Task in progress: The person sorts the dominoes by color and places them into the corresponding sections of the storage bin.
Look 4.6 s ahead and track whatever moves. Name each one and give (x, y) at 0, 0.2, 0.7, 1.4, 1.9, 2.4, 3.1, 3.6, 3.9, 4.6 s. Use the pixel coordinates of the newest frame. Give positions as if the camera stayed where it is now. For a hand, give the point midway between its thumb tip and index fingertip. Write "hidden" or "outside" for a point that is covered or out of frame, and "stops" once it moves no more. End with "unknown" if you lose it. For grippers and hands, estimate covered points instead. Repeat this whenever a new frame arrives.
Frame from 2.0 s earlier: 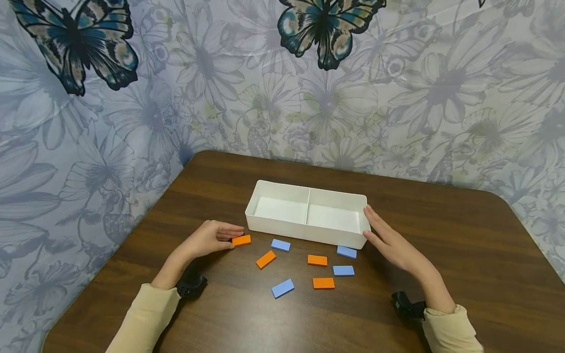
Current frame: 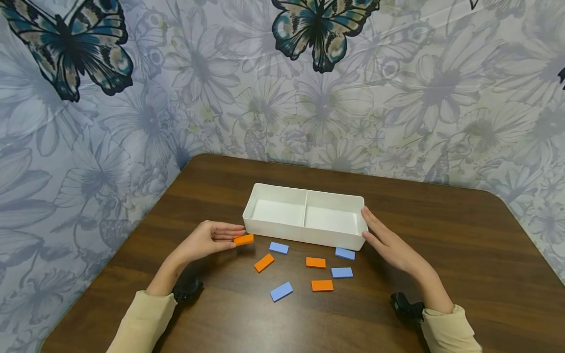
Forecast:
orange domino: (244, 240) (244, 240) (245, 237) (258, 228) (273, 219) (283, 214) (288, 214) (291, 222) (293, 224) hidden
left hand: (238, 239) (237, 238) (238, 236) (251, 227) (268, 218) (278, 213) (284, 212) (287, 219) (289, 221) (290, 224)

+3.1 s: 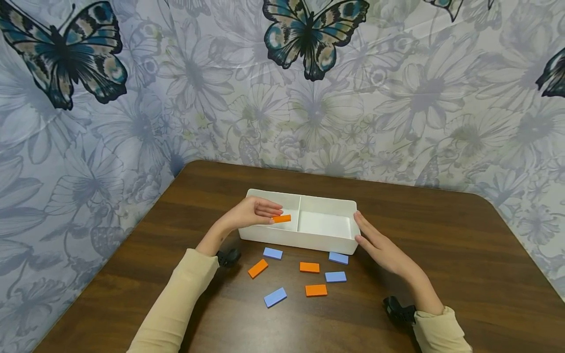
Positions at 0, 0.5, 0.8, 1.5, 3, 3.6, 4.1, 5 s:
left hand: (277, 217) (280, 224) (282, 225) (283, 229) (287, 232) stops

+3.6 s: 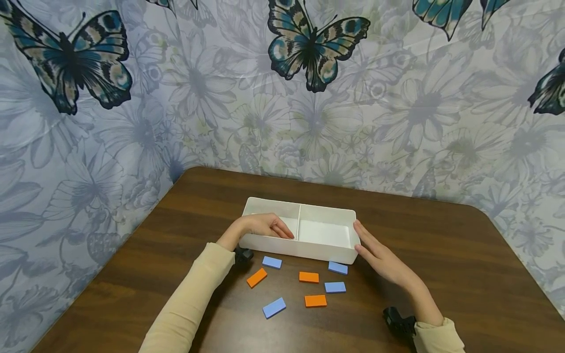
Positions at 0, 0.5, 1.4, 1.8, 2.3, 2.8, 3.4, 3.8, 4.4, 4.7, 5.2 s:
left hand: (287, 240) (287, 240) (288, 240) (288, 238) (290, 224) (282, 226) (266, 250) (260, 267) (259, 278) (260, 281) (261, 282)

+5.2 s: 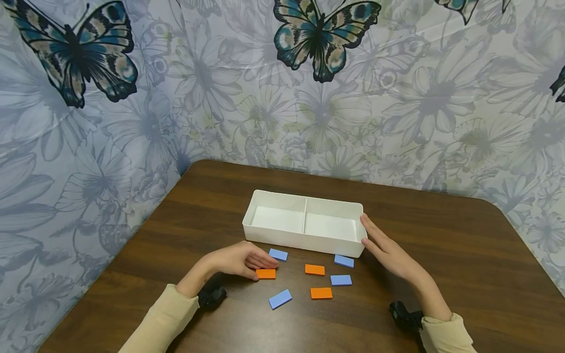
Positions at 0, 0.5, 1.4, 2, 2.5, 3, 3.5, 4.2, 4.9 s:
orange domino: (266, 274) (266, 272) (268, 274) (268, 272) (269, 271) (270, 268) (272, 268) (282, 249) (289, 225)
left hand: (267, 275) (267, 273) (267, 271) (267, 270) (267, 269) (268, 266) (269, 265) (278, 246) (285, 223)

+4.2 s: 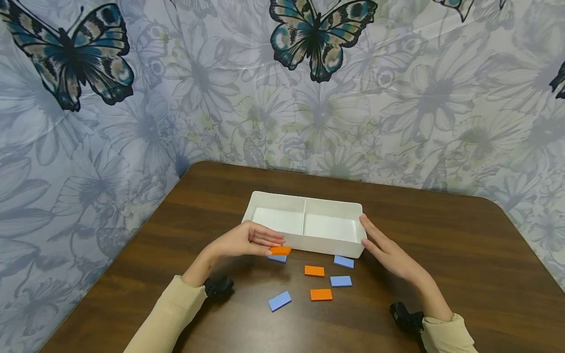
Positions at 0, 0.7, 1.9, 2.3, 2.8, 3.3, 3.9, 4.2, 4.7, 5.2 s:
orange domino: (280, 251) (287, 226) (290, 225) (292, 230) (292, 233) stops
left hand: (276, 248) (283, 225) (288, 223) (291, 227) (290, 231) stops

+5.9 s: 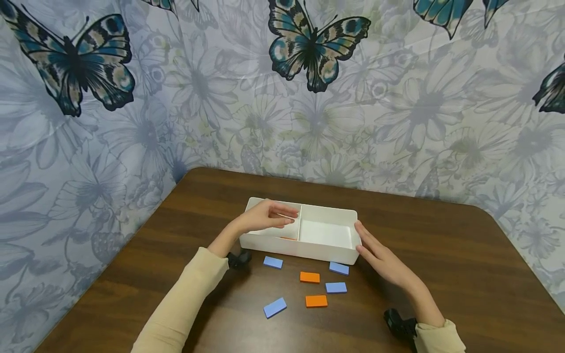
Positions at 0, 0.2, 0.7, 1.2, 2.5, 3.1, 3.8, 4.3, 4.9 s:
orange domino: (310, 277) (310, 277) (310, 277) (310, 277) (310, 280) (310, 279) (308, 277) (309, 276) (301, 246)
left hand: (293, 220) (295, 224) (306, 259) (307, 279) (311, 285) (314, 282) (310, 281) (310, 279) (301, 247)

